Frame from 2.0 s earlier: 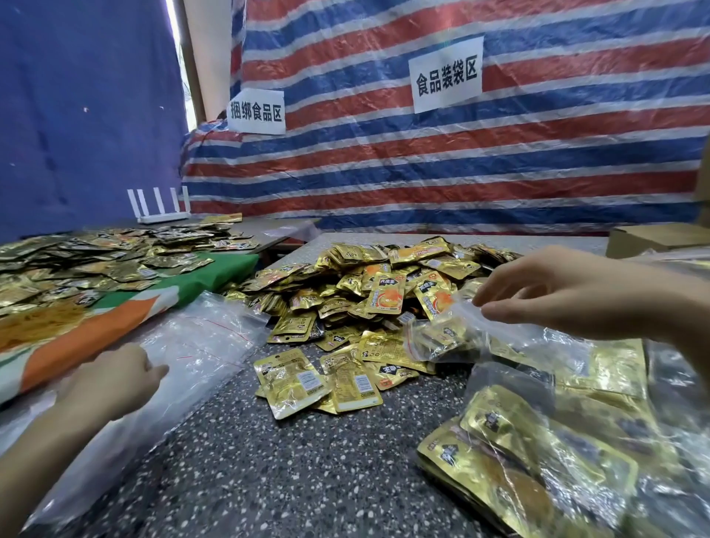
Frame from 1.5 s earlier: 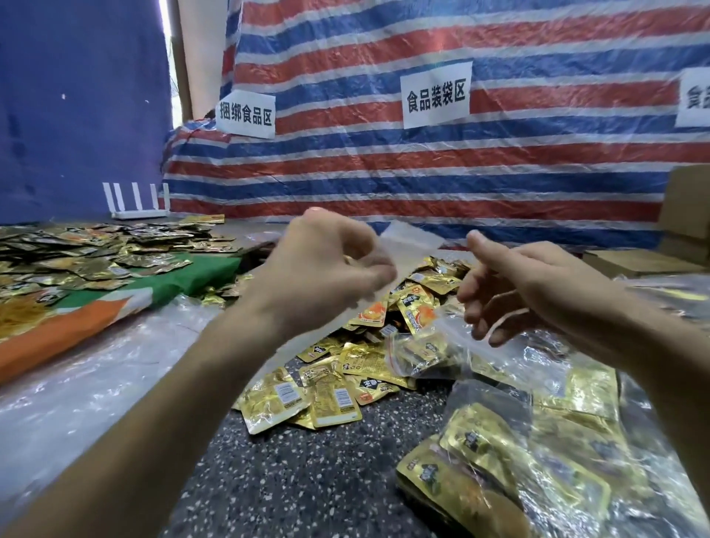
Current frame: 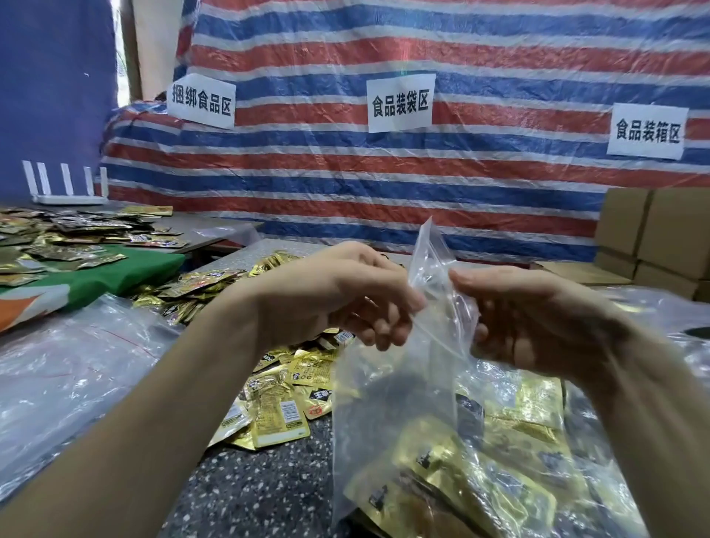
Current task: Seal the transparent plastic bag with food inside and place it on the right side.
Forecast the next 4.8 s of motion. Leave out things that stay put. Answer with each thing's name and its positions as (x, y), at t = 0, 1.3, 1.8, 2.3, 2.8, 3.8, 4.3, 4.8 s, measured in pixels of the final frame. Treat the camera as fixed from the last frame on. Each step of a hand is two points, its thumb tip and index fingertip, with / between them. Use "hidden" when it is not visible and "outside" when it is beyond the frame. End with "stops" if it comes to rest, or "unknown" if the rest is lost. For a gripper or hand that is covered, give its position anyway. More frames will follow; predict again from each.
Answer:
transparent zip bag: (402, 372) (369, 363) (375, 363) (366, 365) (363, 370) (363, 365) (374, 347) (376, 346)
bundle of golden snack packets: hidden (324, 305) (306, 305) (324, 241) (392, 205) (353, 420) (355, 402) (353, 400)
left hand: (424, 312)/(408, 324) (318, 343)/(321, 302) (293, 282)/(284, 276) (296, 208)/(302, 214) (340, 145)/(348, 167) (374, 275)/(376, 270) (266, 297)/(270, 284) (265, 309)/(266, 301)
right hand: (460, 294)/(442, 304) (433, 334)/(436, 340) (444, 333)/(444, 336) (428, 344)/(429, 343) (424, 345)/(429, 345) (415, 301)/(411, 298) (423, 302)/(419, 289) (423, 298)/(412, 284)

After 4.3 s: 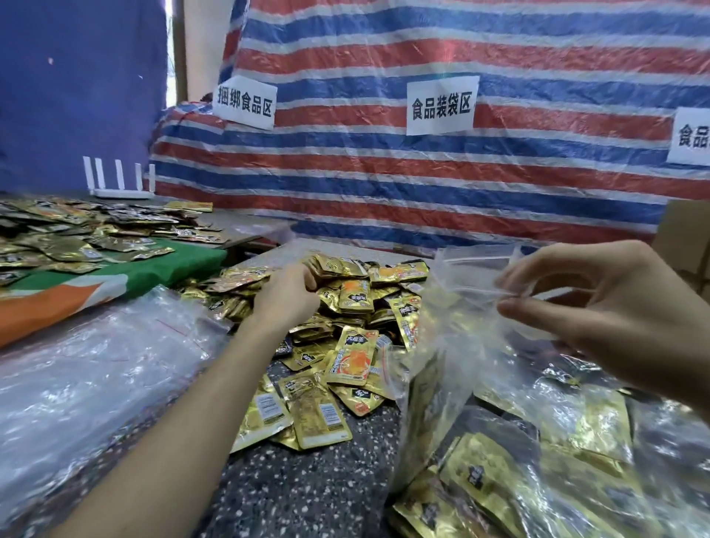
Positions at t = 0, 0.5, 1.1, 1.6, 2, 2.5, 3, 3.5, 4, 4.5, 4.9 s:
transparent zip bag: (446, 361) (453, 361) (447, 363) (445, 374) (454, 385) (468, 374) (453, 375) (452, 366) (460, 367) (465, 382) (461, 388)
bundle of golden snack packets: (422, 416) (426, 414) (425, 410) (424, 414) (432, 416) (423, 407) (414, 381) (416, 372) (423, 373) (435, 377) (431, 383)
bundle of golden snack packets: (311, 329) (311, 322) (380, 203) (491, 209) (501, 300) (504, 424) (478, 416) (454, 417) (466, 420) (484, 423) (479, 429)
left hand: (312, 298)/(316, 285) (307, 309)/(307, 302) (327, 179)/(349, 200) (421, 155)/(444, 200) (468, 223)/(446, 274) (457, 287)/(440, 295) (439, 279)/(419, 277) (388, 274)/(393, 253) (404, 268)/(392, 259) (465, 290)/(461, 279) (467, 290)/(456, 300)
right hand: (503, 318)/(496, 303) (512, 315)/(490, 298) (499, 313)/(493, 310) (488, 312)/(490, 315) (486, 303)/(495, 305) (527, 312)/(536, 311) (551, 335)/(552, 328) (562, 317)/(558, 295) (569, 300)/(576, 285) (459, 290)/(452, 287) (457, 290)/(448, 292)

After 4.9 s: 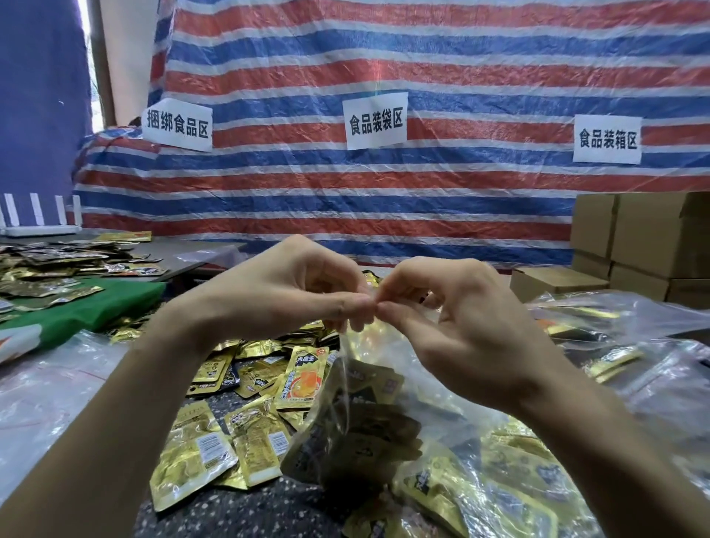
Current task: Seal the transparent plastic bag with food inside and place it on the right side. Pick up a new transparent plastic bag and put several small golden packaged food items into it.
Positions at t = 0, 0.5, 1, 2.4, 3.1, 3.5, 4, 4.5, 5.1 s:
transparent zip bag: (383, 399) (374, 393) (364, 385) (378, 352) (566, 308) (540, 319) (512, 297) stops
bundle of golden snack packets: (355, 399) (348, 394) (333, 390) (356, 369) hidden hidden hidden hidden hidden
bundle of golden snack packets: (372, 444) (362, 440) (355, 433) (372, 400) hidden hidden hidden hidden hidden
left hand: (379, 305)/(374, 315) (364, 293)/(363, 304) (333, 282)/(336, 293) (387, 282)/(387, 268) (438, 342)/(445, 317) (446, 349)/(448, 325) (339, 373)/(337, 364) (52, 462)/(51, 452) (16, 357)/outside
right hand: (372, 305)/(366, 308) (382, 305)/(386, 313) (432, 316)/(436, 326) (398, 361)/(396, 365) (546, 315)/(540, 315) (491, 346)/(515, 325) (356, 402)/(358, 388) (340, 413)/(340, 408) (351, 389)/(353, 388)

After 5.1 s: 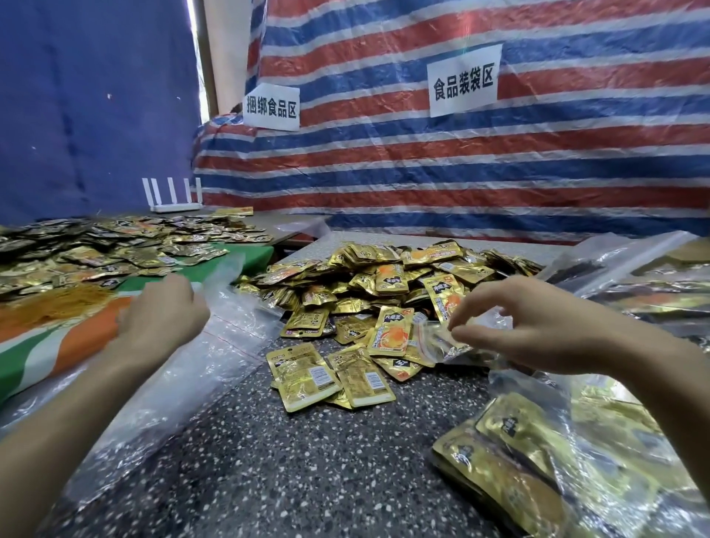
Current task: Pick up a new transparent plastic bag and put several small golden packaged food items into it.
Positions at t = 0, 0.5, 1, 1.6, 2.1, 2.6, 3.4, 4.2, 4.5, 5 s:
transparent zip bag with red seal line: (183, 355) (443, 293) (462, 336) (459, 346) (475, 290) (445, 327) (440, 338) (445, 329) (446, 332) (434, 347)
bundle of golden snack packets: (389, 278) (389, 278) (389, 278) (389, 278) (389, 278) (389, 278) (389, 278) (393, 269) (426, 227) (445, 224)
left hand: (194, 294)/(184, 309) (453, 329)/(444, 337) (509, 259)/(507, 301) (506, 270)/(500, 313) (428, 241)/(426, 260) (452, 260)/(455, 273) (361, 321)/(358, 322) (391, 274)/(397, 261) (391, 199)/(401, 221) (423, 165)/(423, 203)
right hand: (445, 331)/(445, 334) (477, 246)/(469, 279) (475, 290)/(485, 315) (493, 291)/(487, 304) (559, 247)/(560, 256) (490, 282)/(486, 283) (487, 321)/(495, 334) (482, 320)/(484, 329) (484, 320)/(492, 333) (478, 316)/(483, 326)

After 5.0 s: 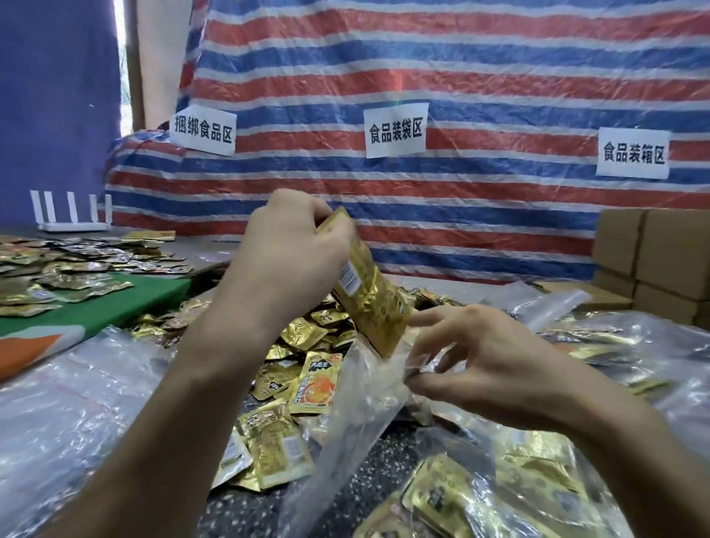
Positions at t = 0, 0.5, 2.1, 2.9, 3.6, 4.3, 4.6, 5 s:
transparent zip bag with red seal line: (355, 422) (379, 404) (411, 397) (414, 399) (416, 407) (414, 397) (403, 399) (401, 403)
bundle of golden snack packets: (364, 286) (382, 360) (405, 444) (403, 448) (410, 458) (418, 461) (407, 463) (408, 444)
bundle of golden snack packets: (300, 293) (300, 293) (300, 293) (300, 293) (325, 293) (349, 269) (385, 225) (392, 267)
left hand: (346, 213)/(346, 252) (394, 290)/(390, 308) (368, 351)/(373, 352) (307, 347)/(307, 348) (327, 305)/(336, 306) (358, 290)/(354, 274) (419, 211)/(402, 231) (418, 271)/(401, 273)
right hand: (403, 382)/(407, 395) (413, 337)/(405, 342) (442, 351)/(443, 360) (430, 358)/(430, 366) (422, 359)/(427, 369) (421, 358)/(425, 366) (405, 356)/(412, 351) (415, 328)/(427, 324)

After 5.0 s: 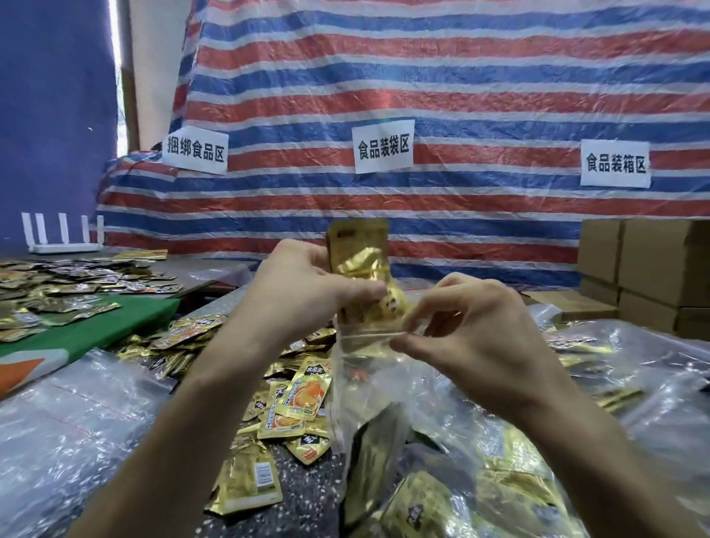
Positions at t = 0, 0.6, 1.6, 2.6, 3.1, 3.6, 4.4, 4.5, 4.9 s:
transparent zip bag with red seal line: (372, 422) (361, 421) (353, 398) (345, 406) (356, 402) (362, 404) (358, 433) stops
bundle of golden snack packets: (373, 464) (364, 466) (352, 460) (302, 460) (299, 449) (306, 449) (314, 471) stops
bundle of golden snack packets: (364, 283) (360, 352) (346, 387) (359, 437) (370, 454) (377, 456) stops
left hand: (388, 286)/(371, 289) (358, 329)/(348, 326) (315, 292)/(345, 294) (306, 325)/(322, 306) (306, 316)/(302, 305) (321, 322)/(314, 311) (360, 346)/(354, 342) (363, 348)/(362, 349) (356, 343)/(356, 347)
right hand: (386, 344)/(397, 340) (384, 351)/(397, 346) (383, 357)/(402, 350) (412, 376)/(416, 368) (447, 350)/(440, 339) (435, 341)/(430, 308) (350, 343)/(358, 348) (351, 345)/(357, 350) (356, 347)/(354, 354)

